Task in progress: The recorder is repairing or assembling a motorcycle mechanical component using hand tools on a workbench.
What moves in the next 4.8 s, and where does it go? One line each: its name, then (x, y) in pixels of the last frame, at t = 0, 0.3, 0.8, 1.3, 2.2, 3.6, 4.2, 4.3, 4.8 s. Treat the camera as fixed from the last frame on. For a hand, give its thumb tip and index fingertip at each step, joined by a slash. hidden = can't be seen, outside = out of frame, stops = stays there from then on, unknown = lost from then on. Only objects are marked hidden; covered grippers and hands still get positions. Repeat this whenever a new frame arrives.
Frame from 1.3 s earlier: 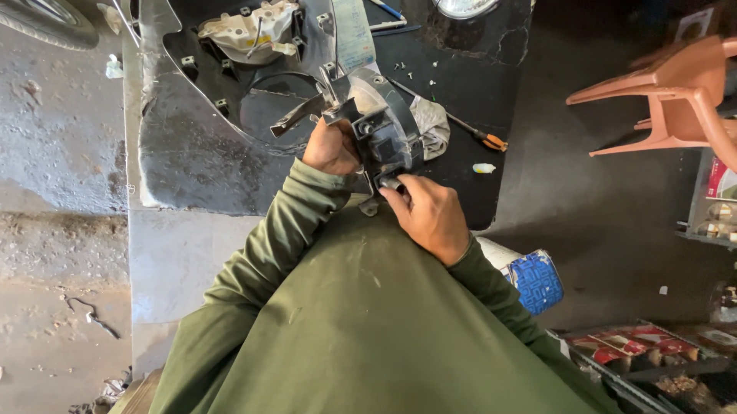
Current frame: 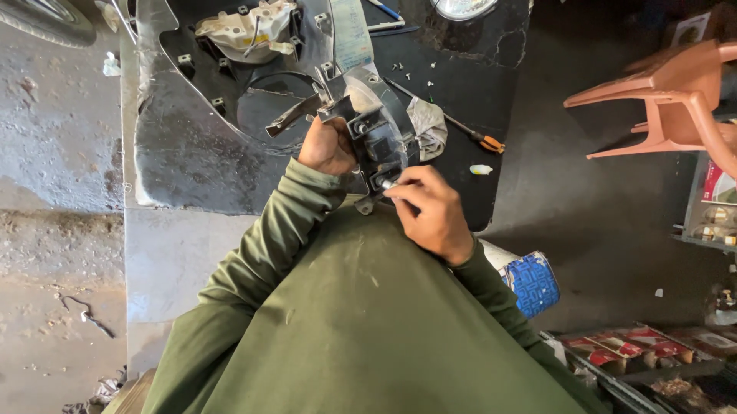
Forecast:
grey round headlight housing: (379, 127) (380, 127) (382, 127) (381, 128) (382, 126) (392, 135) (408, 137) (413, 139) (433, 141)
flat black metal bracket: (356, 155) (358, 155) (359, 155) (359, 156) (361, 157) (365, 159) (376, 161) (380, 162) (402, 162)
small chrome socket: (390, 186) (424, 192) (396, 186) (390, 188) (388, 170) hidden hidden hidden hidden
left hand: (333, 101)/(342, 118) (334, 103)/(341, 124) (334, 104)/(335, 125) (335, 111)/(338, 128) (338, 111)/(341, 127) (354, 125)/(365, 122) (361, 138)/(372, 128) (370, 131)/(389, 124) (403, 158)/(410, 149)
right hand: (394, 195)/(390, 189) (430, 190)/(429, 184) (394, 196)/(402, 175) (379, 201)/(389, 173) (394, 175)/(395, 157) (411, 178)/(434, 147) (419, 165)/(433, 174) (424, 166)/(437, 175) (443, 170)/(459, 185)

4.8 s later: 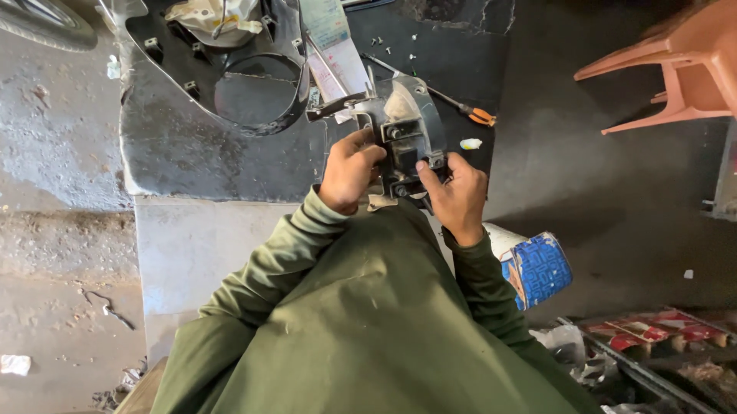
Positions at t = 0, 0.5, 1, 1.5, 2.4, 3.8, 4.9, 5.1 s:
grey round headlight housing: (410, 132) (433, 133) (442, 146) (446, 137) (443, 134) stops
flat black metal bracket: (379, 155) (397, 158) (358, 165) (300, 178) (311, 176) stops
left hand: (381, 152)/(390, 141) (399, 148)/(389, 141) (360, 162)/(351, 151) (301, 175)/(293, 167) (415, 144)/(430, 126) (352, 165)/(354, 158) (432, 214)/(423, 208) (437, 202)/(427, 196)
right hand: (420, 162)/(439, 177) (441, 163)/(453, 165) (455, 166)/(463, 165) (457, 157)/(474, 167) (447, 161)/(467, 173) (446, 158)/(454, 154) (444, 158)/(465, 168) (447, 157)/(460, 164)

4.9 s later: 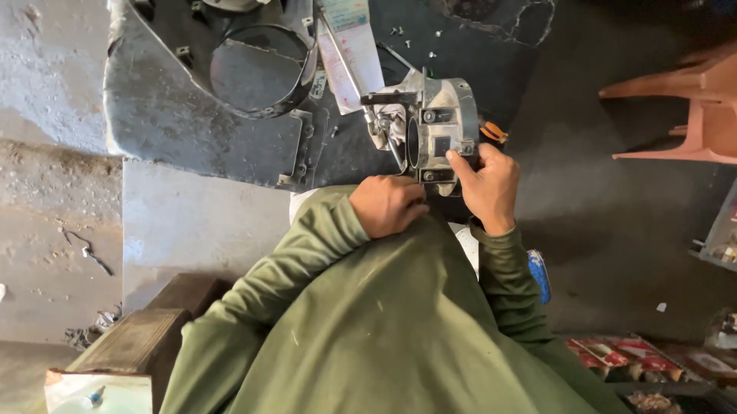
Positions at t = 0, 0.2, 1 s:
left hand: (426, 212)/(418, 202) (433, 199)/(424, 191) (416, 182)/(439, 170)

